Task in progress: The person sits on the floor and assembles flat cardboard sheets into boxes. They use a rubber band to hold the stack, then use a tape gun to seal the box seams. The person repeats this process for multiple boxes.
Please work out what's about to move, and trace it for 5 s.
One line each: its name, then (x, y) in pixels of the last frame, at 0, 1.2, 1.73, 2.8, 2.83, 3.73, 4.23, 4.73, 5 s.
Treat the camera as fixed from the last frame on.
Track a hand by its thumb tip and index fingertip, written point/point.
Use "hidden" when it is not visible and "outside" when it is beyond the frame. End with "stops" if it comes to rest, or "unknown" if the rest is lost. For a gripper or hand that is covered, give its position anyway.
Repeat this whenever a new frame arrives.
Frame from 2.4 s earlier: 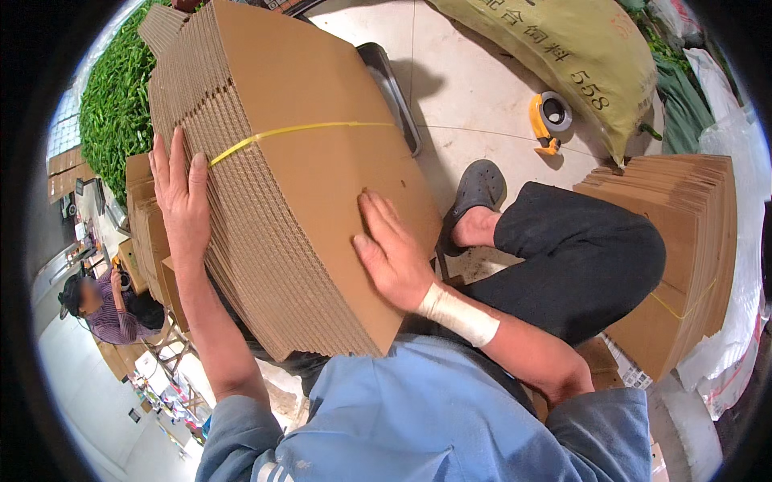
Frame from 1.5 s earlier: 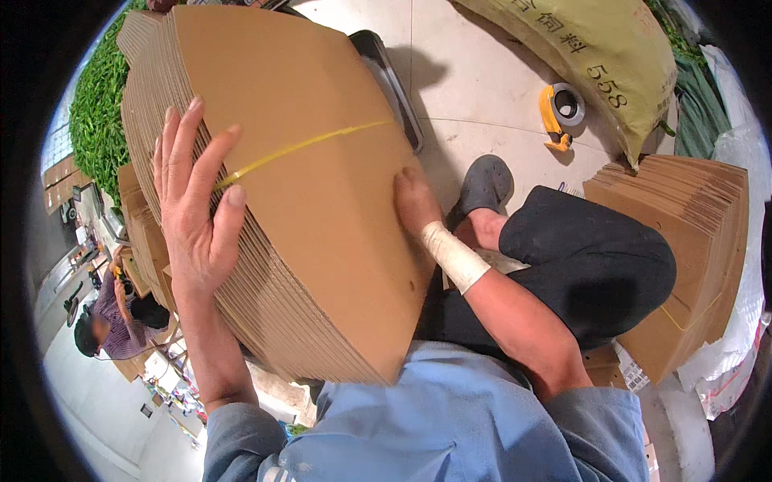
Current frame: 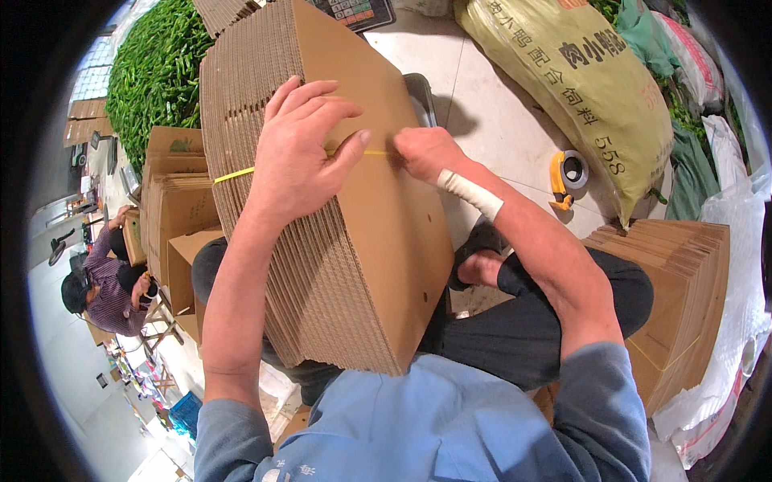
yellow plastic strap: (368, 153) (388, 142) (383, 155) (383, 154) (382, 154) (379, 153) (387, 150) (389, 142) (350, 79)
left hand: (358, 131)/(350, 109) (362, 125)/(356, 104) (358, 123)/(352, 105) (356, 118)/(351, 100) (356, 118)/(351, 100) (358, 120)/(351, 99) (360, 120)/(353, 105) (352, 149)/(353, 140) (330, 106)/(345, 102)
right hand: (406, 154)/(406, 148) (411, 147)/(407, 142) (414, 168)/(409, 166) (416, 168)/(416, 172) (416, 169)/(415, 171) (410, 170)/(408, 169) (427, 172)/(429, 166) (466, 161)/(472, 153) (362, 193)/(376, 163)

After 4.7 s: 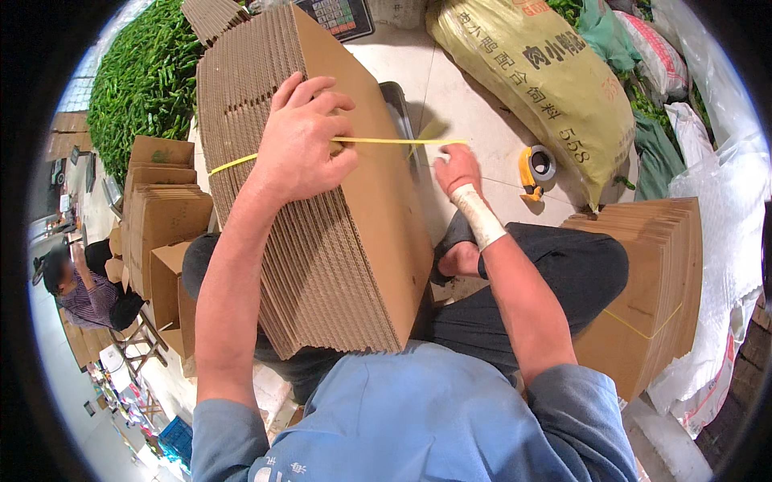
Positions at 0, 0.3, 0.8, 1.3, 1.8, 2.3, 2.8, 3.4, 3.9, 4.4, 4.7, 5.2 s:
thick stack of flat cardboard boxes: (320, 187) (316, 191) (296, 184) (282, 202) stops
yellow plastic strap: (368, 141) (341, 78) (156, 70) hidden (94, 361) (111, 337) (164, 255) (189, 326) (191, 402) (195, 428) (219, 393) (227, 385)
left hand: (340, 140)/(340, 134) (324, 100)/(334, 99) (144, 95)/(157, 96) unknown
right hand: (438, 159)/(443, 152) (349, 180)/(359, 156) (348, 181)/(370, 151) (112, 228)/(88, 131) (212, 143)/(223, 113) (168, 373)/(173, 360) (173, 287)/(181, 250) (139, 298)/(149, 294) (205, 281)/(197, 265) (223, 261)/(217, 256) (260, 252)/(253, 252) (314, 237)/(303, 227)

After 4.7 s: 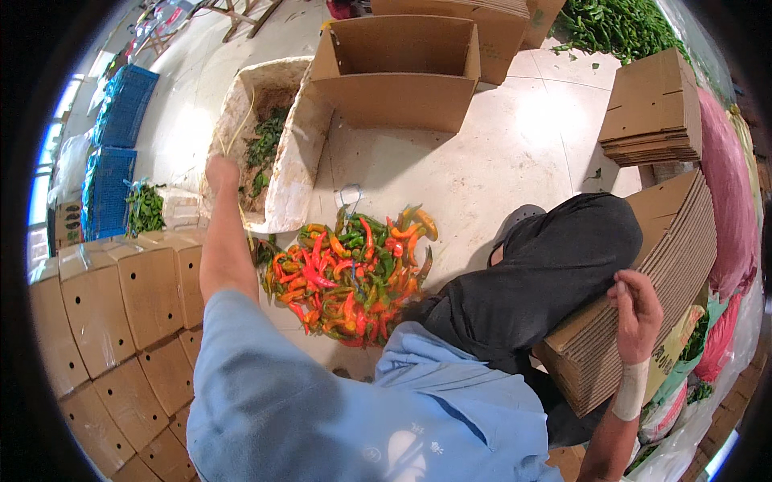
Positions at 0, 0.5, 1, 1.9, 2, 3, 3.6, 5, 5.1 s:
thick stack of flat cardboard boxes: (645, 277) (645, 277) (645, 277) (628, 313) (619, 308) (605, 343) hidden hidden hidden
yellow plastic strap: (239, 130) (253, 136) (263, 125) hidden hidden hidden hidden hidden hidden
left hand: (227, 159)/(224, 161) (236, 155)/(234, 155) (259, 144)/(254, 147) (647, 319)/(672, 315) (638, 325)/(653, 320) (633, 359)/(638, 336) (650, 335)/(650, 321) (655, 324)/(661, 308) (653, 327)/(659, 310)
right hand: (622, 289)/(620, 279) (633, 334)/(636, 322) (625, 368)/(632, 358) (583, 458)/(589, 459) outside outside outside unknown

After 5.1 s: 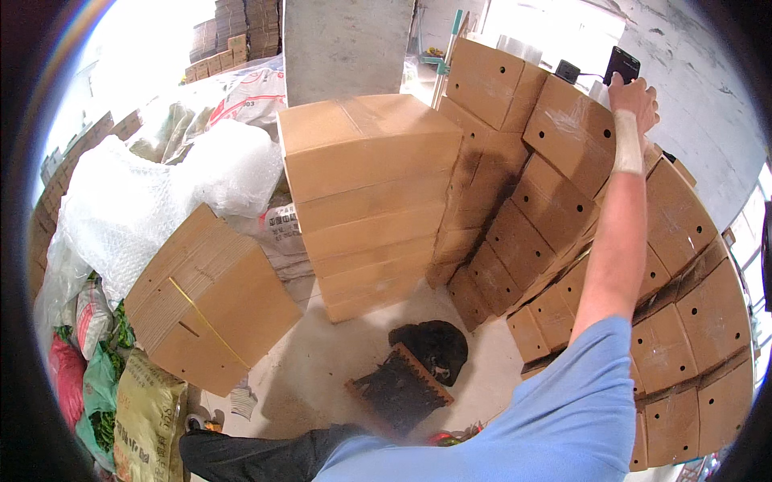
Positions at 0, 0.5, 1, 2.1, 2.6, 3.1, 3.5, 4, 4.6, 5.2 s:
yellow tape dispenser with clear tape roll: (200, 423) (200, 423) (200, 423) outside outside (141, 394) (129, 425) stops
right hand: (616, 73)/(638, 79) (223, 336)/(218, 329) (203, 415)/(203, 411) (191, 477)/(193, 480) outside (142, 398)/(143, 380) outside outside outside outside

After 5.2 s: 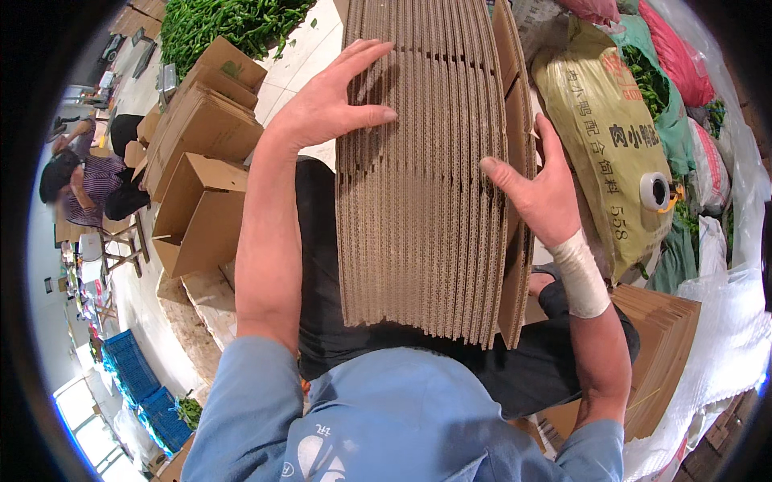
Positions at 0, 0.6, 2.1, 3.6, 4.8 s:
thick stack of flat cardboard boxes: (428, 175) (457, 160) (507, 176) (509, 159) (531, 171)
thin stack of flat cardboard boxes: hidden hidden (374, 168) (358, 164) (357, 144)
left hand: (389, 111)/(391, 43) (436, 112)/(428, 41) (345, 116)/(373, 96) (283, 94)/(353, 74) (524, 179)/(498, 149)
right hand: (485, 165)/(541, 118) (439, 172)/(500, 106) (482, 165)/(530, 109) (535, 180)/(569, 126) (595, 155)/(626, 134)

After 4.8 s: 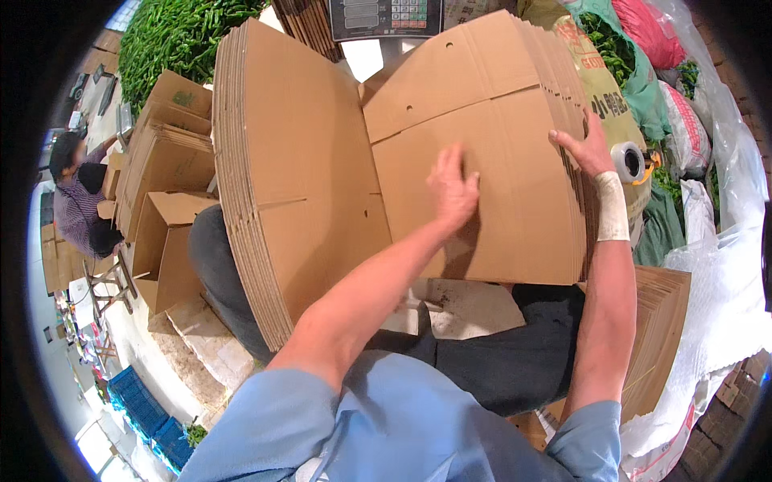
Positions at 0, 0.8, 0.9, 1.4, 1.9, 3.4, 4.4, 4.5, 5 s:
thick stack of flat cardboard boxes: (482, 157) (477, 158) (480, 157) (471, 153) (481, 111) (526, 163) (485, 229) (492, 219) (544, 141)
left hand: (474, 167)/(443, 140) (368, 139)/(388, 149) (380, 141)/(381, 150) (506, 217)/(506, 170) (542, 200)/(558, 158) (484, 111)/(571, 98) (413, 261)/(542, 222) (415, 257)/(541, 214) (480, 134)/(565, 79)
right hand: (550, 131)/(585, 103) (564, 150)/(578, 130) (568, 145)/(582, 132) (566, 120)/(570, 145) (563, 57)/(576, 82) (606, 178)/(613, 177) (485, 249)/(487, 234) (474, 242)/(479, 228) (490, 167)/(490, 160)

